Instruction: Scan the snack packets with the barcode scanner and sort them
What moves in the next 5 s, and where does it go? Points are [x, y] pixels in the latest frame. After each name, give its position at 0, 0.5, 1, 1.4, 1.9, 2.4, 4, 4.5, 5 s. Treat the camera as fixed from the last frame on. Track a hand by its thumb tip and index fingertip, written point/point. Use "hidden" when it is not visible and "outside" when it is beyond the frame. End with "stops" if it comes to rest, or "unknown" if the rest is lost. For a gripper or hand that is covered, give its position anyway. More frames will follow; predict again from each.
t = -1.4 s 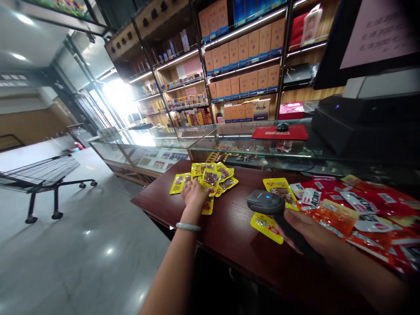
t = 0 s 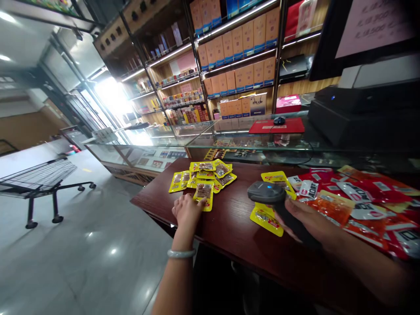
black barcode scanner: [278, 206] [279, 205] [284, 199] [283, 200] [281, 200] [280, 202] hidden [281, 199] [283, 197]
yellow snack packet: [203, 194] [230, 196] [266, 206] [269, 210] stops
yellow snack packet: [221, 169] [221, 169] [221, 169] [221, 169] [221, 165] [231, 180] hidden hidden hidden
yellow snack packet: [203, 166] [203, 166] [203, 166] [203, 166] [203, 166] [203, 166] [203, 166] [214, 164] [225, 174]
left hand: [205, 198]/[192, 196] [226, 200]/[219, 199] [250, 187]/[246, 184] [222, 174]/[221, 171] [229, 171]/[224, 164] [221, 193]/[230, 190] [243, 170]/[239, 171] [214, 166]/[207, 163] [224, 177]/[216, 177]
right hand: [282, 201]/[281, 218] [284, 198]/[282, 217] [288, 194]/[285, 212] stops

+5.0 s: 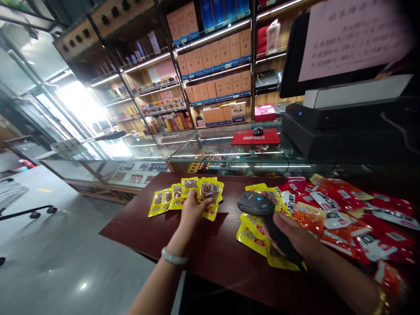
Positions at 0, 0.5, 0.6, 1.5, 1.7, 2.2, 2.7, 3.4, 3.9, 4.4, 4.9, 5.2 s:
black barcode scanner: [267, 219] [252, 208] [247, 203] [248, 211] [247, 212] [247, 212] [245, 213] [243, 214] [249, 207] stops
yellow snack packet: [209, 196] [215, 205] [229, 215] hidden hidden hidden hidden hidden hidden hidden hidden hidden
yellow snack packet: [203, 201] [203, 201] [203, 201] [212, 202] [212, 203] [226, 224] stops
yellow snack packet: [190, 186] [190, 186] [190, 186] [190, 186] [190, 186] [190, 186] [190, 186] [194, 186] [205, 193] [224, 196] [230, 213] [230, 213]
yellow snack packet: hidden [209, 183] [209, 183] [209, 183] [209, 183] [209, 183] [209, 183] [209, 183] [209, 183] [209, 183] [209, 183] [217, 188]
left hand: [210, 197]/[201, 196] [224, 204]/[215, 203] [232, 204]/[224, 200] [213, 206]/[205, 201] [210, 208]/[203, 204] [200, 193]/[193, 195] [189, 194]/[184, 193] [191, 188]/[197, 187] [200, 206]/[203, 204] [215, 206]/[220, 211] [219, 187]/[213, 179] [212, 191]/[208, 185]
right hand: [270, 213]/[268, 232] [253, 205]/[254, 219] [247, 198]/[249, 212] [247, 205]/[250, 219] [247, 207]/[249, 223] [247, 205]/[250, 222] [246, 206]/[249, 224] [245, 207]/[248, 223] [251, 200]/[250, 220] [252, 199]/[249, 211] stops

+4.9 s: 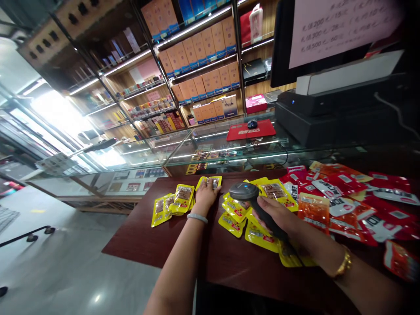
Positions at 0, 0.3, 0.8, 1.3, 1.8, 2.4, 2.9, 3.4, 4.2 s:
black barcode scanner: [255, 205] [253, 205] [254, 203] [257, 201] [254, 203] [230, 205] [223, 201] [229, 200] [228, 204]
yellow snack packet: [210, 183] [219, 188] [221, 194] [220, 190] [225, 190] [225, 190] hidden hidden hidden
yellow snack packet: [182, 198] [182, 198] [182, 198] [182, 198] [182, 198] [187, 192] [189, 188] [210, 188] [221, 183]
yellow snack packet: hidden hidden hidden hidden hidden hidden hidden [184, 197] [198, 191]
left hand: [220, 186]/[212, 179] [214, 192]/[208, 186] [223, 199]/[213, 193] [218, 194]/[209, 193] [205, 189]/[200, 183] [187, 198]/[179, 196] [188, 192]/[183, 193] [206, 193]/[202, 186] [197, 196]/[193, 196]
right hand: [257, 196]/[251, 207] [255, 196]/[252, 208] [256, 195]/[257, 209] [258, 193]/[258, 206] [256, 198]/[257, 213] [229, 200]/[235, 211] [222, 194]/[227, 206] [230, 195]/[232, 209] [228, 198]/[233, 212]

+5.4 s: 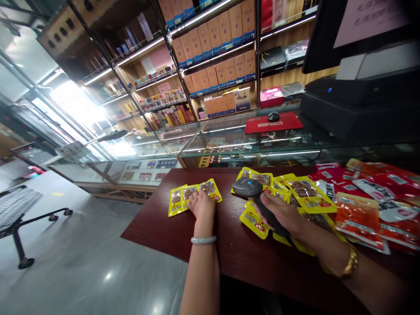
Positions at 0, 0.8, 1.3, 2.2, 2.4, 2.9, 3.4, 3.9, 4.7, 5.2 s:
black barcode scanner: [257, 199] [259, 198] [261, 195] [256, 203] [256, 203] [261, 197] [262, 197] [257, 204] [269, 214] [286, 235]
yellow snack packet: [209, 190] [222, 188] [221, 184] [238, 200] stops
yellow snack packet: [188, 194] [188, 194] [188, 194] [188, 194] [207, 194] [221, 184] [240, 200] [238, 197] stops
yellow snack packet: [175, 201] [175, 201] [175, 201] [175, 201] [175, 201] [175, 201] [175, 201] [180, 197] [222, 209] [238, 214]
left hand: [215, 196]/[202, 192] [219, 193]/[215, 194] [219, 189]/[216, 191] [201, 198]/[183, 189] [209, 197]/[197, 190] [218, 190]/[213, 187] [239, 193]/[236, 180] [186, 199]/[169, 198] [222, 213]/[219, 217] [235, 215]/[229, 218]
right hand: [259, 194]/[261, 208] [261, 191]/[264, 207] [265, 190]/[265, 207] [258, 198]/[260, 215] [258, 198]/[260, 214] [265, 192]/[264, 206] [264, 192]/[263, 205] [259, 199]/[260, 213] [273, 213]/[271, 225] [292, 236]/[288, 248]

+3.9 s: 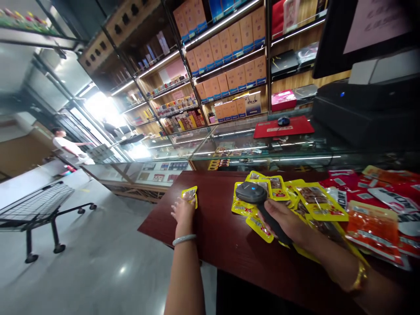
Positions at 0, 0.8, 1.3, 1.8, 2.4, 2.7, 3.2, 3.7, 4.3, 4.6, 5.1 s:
black barcode scanner: [261, 206] [271, 215] [288, 237] [301, 244] [308, 236] [291, 232] [292, 235] [281, 229] [284, 226] [295, 228] [297, 227]
yellow snack packet: hidden hidden hidden hidden hidden hidden hidden hidden hidden [268, 214] [241, 206]
yellow snack packet: [242, 201] [242, 201] [242, 201] [242, 201] [242, 201] [242, 201] [242, 201] [236, 203] [205, 205] [199, 203] [199, 203]
yellow snack packet: [243, 199] [243, 199] [243, 199] [243, 199] [252, 198] [247, 207] [209, 206] [213, 213] [213, 213] [213, 213] hidden
yellow snack packet: [190, 197] [227, 210] [242, 214] [212, 206] [197, 224] stops
left hand: [195, 199]/[180, 197] [228, 213]/[225, 217] [240, 216]/[235, 219] [224, 206]/[218, 203] [247, 204]/[241, 208] [238, 210]/[232, 214] [234, 200]/[225, 198] [229, 204]/[225, 208] [211, 204]/[202, 198] [258, 208]/[252, 207] [233, 208]/[226, 211]
right hand: [262, 201]/[264, 215] [274, 214]/[274, 227] [293, 237]/[290, 250] [305, 243]/[303, 259] [314, 237]/[309, 252] [297, 230]/[294, 247] [296, 234]/[297, 252] [283, 227]/[282, 241] [288, 224]/[286, 240] [301, 227]/[297, 242] [302, 227]/[299, 242]

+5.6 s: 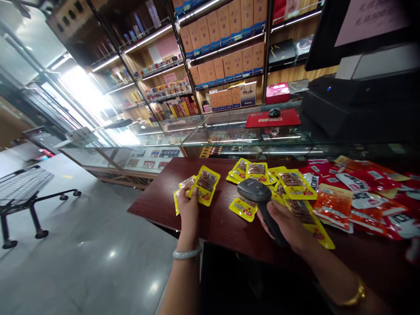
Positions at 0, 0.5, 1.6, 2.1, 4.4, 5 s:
black barcode scanner: [262, 205] [282, 203] [278, 203] [292, 204] [276, 192] [275, 194]
yellow snack packet: [243, 208] [249, 200] [217, 185] stops
left hand: [198, 188]/[192, 186] [249, 204]/[237, 199] [244, 183]/[240, 188] [257, 180]/[247, 184] [218, 178]/[208, 175] [243, 178]/[233, 172]
right hand: [266, 202]/[263, 217] [287, 201]/[281, 216] [284, 201]/[279, 216] [300, 202]/[292, 218] [283, 189]/[277, 204] [282, 189]/[273, 201]

